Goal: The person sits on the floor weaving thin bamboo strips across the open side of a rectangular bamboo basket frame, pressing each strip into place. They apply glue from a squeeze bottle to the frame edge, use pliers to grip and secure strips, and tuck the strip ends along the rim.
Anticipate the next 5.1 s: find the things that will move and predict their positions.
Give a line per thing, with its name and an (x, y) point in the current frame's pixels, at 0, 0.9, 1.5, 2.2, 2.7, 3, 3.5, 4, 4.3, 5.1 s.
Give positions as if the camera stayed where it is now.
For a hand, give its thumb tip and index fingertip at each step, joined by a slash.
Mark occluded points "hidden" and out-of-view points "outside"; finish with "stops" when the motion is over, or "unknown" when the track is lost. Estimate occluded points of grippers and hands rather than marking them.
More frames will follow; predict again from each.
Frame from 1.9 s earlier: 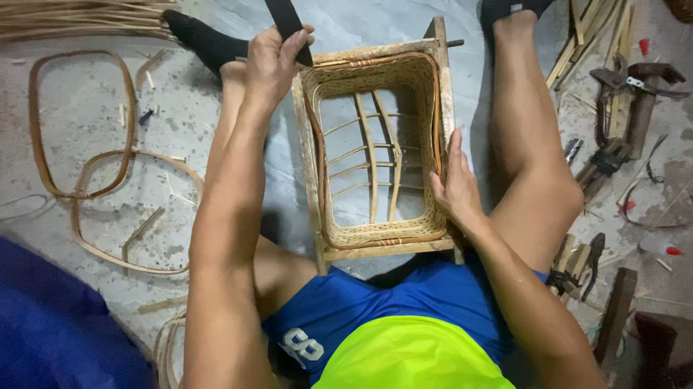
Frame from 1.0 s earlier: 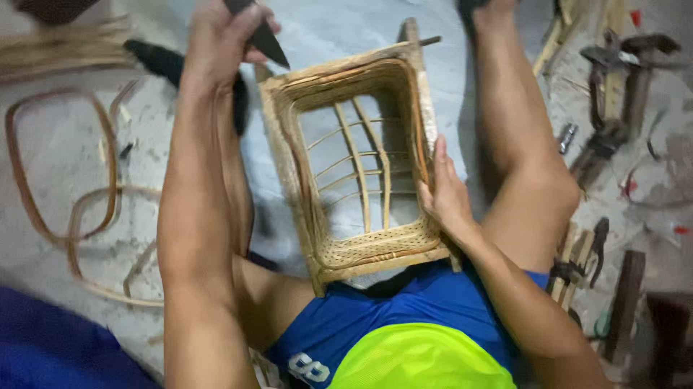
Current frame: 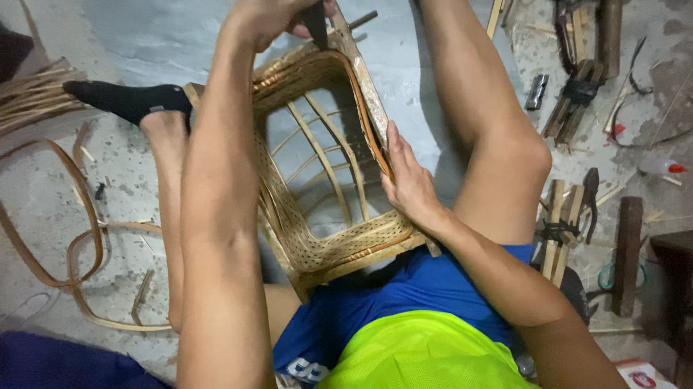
woven bamboo basket in wooden frame: (314, 157) (312, 148) (330, 133) (344, 125) (346, 134) (341, 142) (311, 158) (321, 161) (317, 165) (315, 160)
dark-bladed knife: (314, 16) (588, 140) hidden hidden hidden hidden hidden hidden hidden hidden
left hand: outside (375, 115)/(354, 93) (382, 97)/(385, 80) (391, 83)/(391, 63) (394, 95)/(386, 71) (410, 121)/(394, 77) (284, 176)/(267, 156) (275, 189)/(241, 157) (277, 180)/(261, 170) (260, 173)/(230, 166)
right hand: (386, 178)/(396, 126) (575, 151)/(588, 123) (388, 120)/(402, 108) (391, 101)/(414, 98) (394, 91)/(416, 89) (367, 95)/(379, 57) (351, 126)/(352, 87) (266, 174)/(262, 166) (264, 173)/(265, 177) (264, 173)/(253, 161)

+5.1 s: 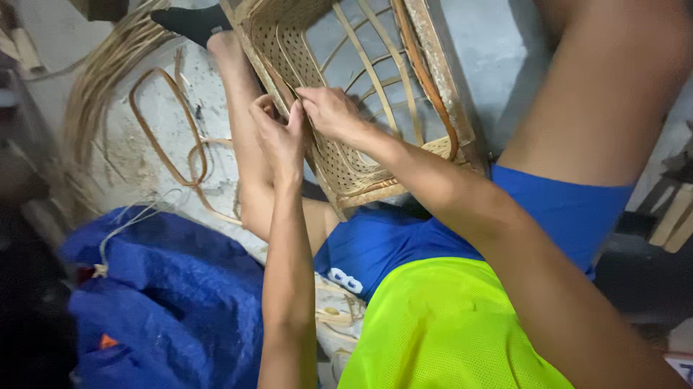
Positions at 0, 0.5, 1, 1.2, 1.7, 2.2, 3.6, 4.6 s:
woven bamboo basket in wooden frame: (355, 81) (369, 71) (376, 74) (383, 82) (373, 67) (367, 59) (360, 67) (365, 56)
left hand: (295, 98)/(268, 92) (302, 111)/(280, 90) (313, 115)/(277, 95) (322, 123)/(281, 99) (311, 106)/(275, 92) (312, 105)/(275, 88) (302, 104)/(270, 87) (309, 114)/(279, 94)
right hand: (301, 98)/(293, 85) (328, 115)/(300, 91) (321, 112)/(291, 85) (313, 116)/(294, 86) (296, 90)/(302, 76) (278, 76)/(279, 64) (311, 135)/(303, 109) (400, 61)/(405, 21)

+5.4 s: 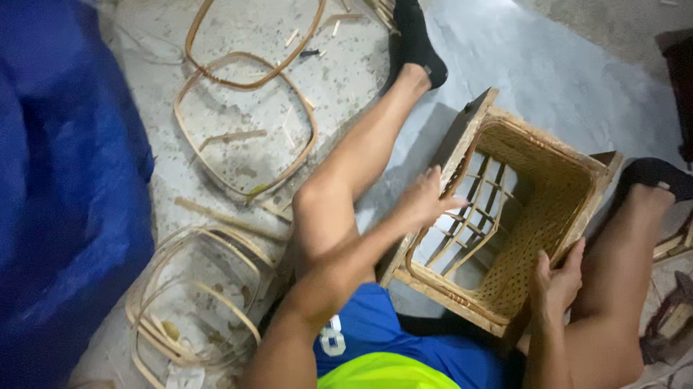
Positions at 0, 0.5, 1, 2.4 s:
woven bamboo basket in wooden frame: (500, 221) (491, 248) (492, 258) (515, 274)
left hand: (459, 194)/(434, 156) outside outside (313, 249)/(323, 233)
right hand: (542, 256)/(583, 243) (536, 274)/(581, 263) (536, 280)/(580, 268) (511, 250)/(483, 238)

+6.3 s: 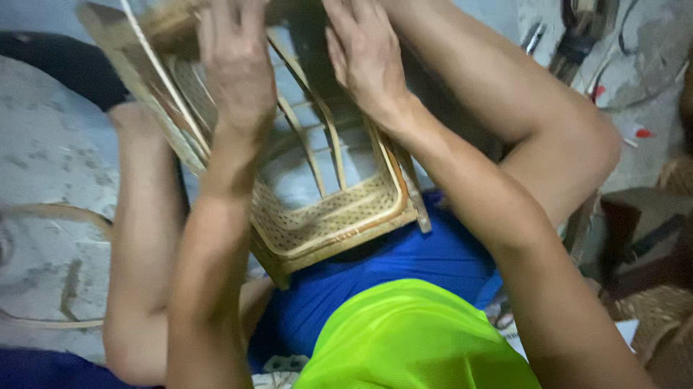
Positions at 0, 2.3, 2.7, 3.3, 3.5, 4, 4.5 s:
woven bamboo basket in wooden frame: (287, 119) (293, 119) (279, 115) (288, 109) (289, 111) (282, 115) (300, 112)
long pale bamboo strip: (336, 232) (336, 217) (334, 220) (337, 218) (337, 219) (332, 225) (341, 220)
left hand: (247, 20)/outside (263, 94)/(230, 60) (233, 109)/(183, 71) (191, 45)/(119, 24) (182, 52)/(119, 31) (185, 57)/(165, 50) (178, 48)/(146, 27)

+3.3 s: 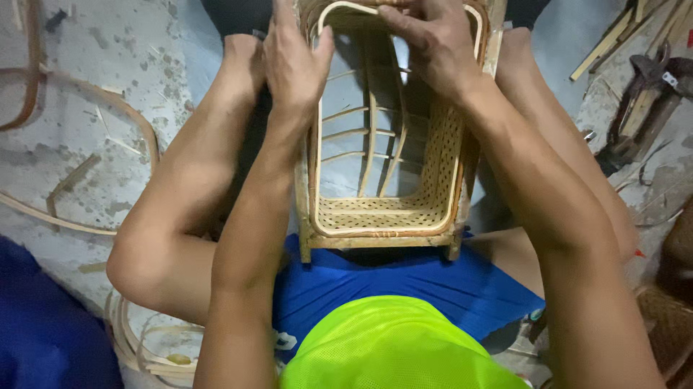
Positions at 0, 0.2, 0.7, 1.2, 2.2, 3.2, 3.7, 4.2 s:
woven bamboo basket in wooden frame: (390, 119) (390, 121) (390, 123) (389, 125) (366, 134) (373, 136) (359, 145) (362, 139)
long pale bamboo strip: (381, 229) (381, 230) (383, 233) (378, 232) (375, 237) (378, 238) (367, 252) (368, 230)
left hand: (326, 29)/outside (318, 31)/outside (321, 37)/(306, 24) (316, 27)/outside (301, 53)/(284, 17) (309, 57)/(288, 19) (375, 65)/(369, 50) (352, 49)/(342, 43)
right hand: (390, 22)/(385, 4) (380, 18)/(381, 11) (381, 37)/(363, 16) (470, 24)/outside (402, 56)/(411, 45) (403, 56)/(409, 48) (387, 73)/(393, 70) (682, 63)/(675, 57)

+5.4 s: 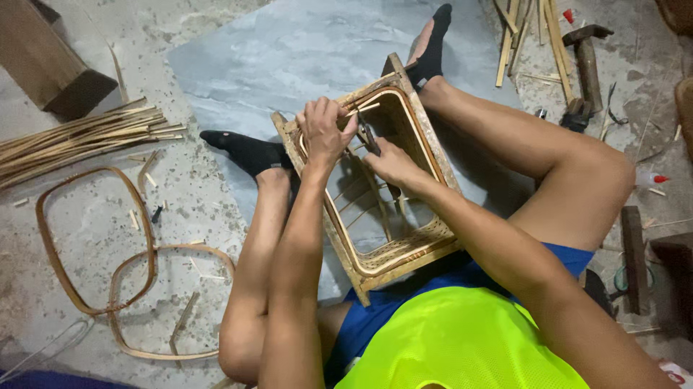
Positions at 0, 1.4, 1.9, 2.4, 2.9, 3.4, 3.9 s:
woven bamboo basket in wooden frame: (370, 182) (393, 164) (393, 163) (392, 160) (394, 161) (388, 173) (380, 170)
long pale bamboo strip: (403, 257) (427, 230) (431, 228) (434, 225) (438, 232) (428, 241) (408, 240)
metal cutting pliers: (370, 143) (521, 91) stops
left hand: (356, 116)/(344, 113) (380, 111)/(373, 104) (379, 122)/(373, 114) (388, 112)/(380, 110) (395, 116)/(387, 101) (387, 117)/(373, 110) (365, 105)/(361, 101)
right hand: (367, 157)/(373, 147) (375, 84)/(375, 95) (379, 112)/(382, 121) (380, 110)/(384, 119) (379, 94)/(387, 109) (418, 106)/(408, 74) (293, 128)/(302, 130)

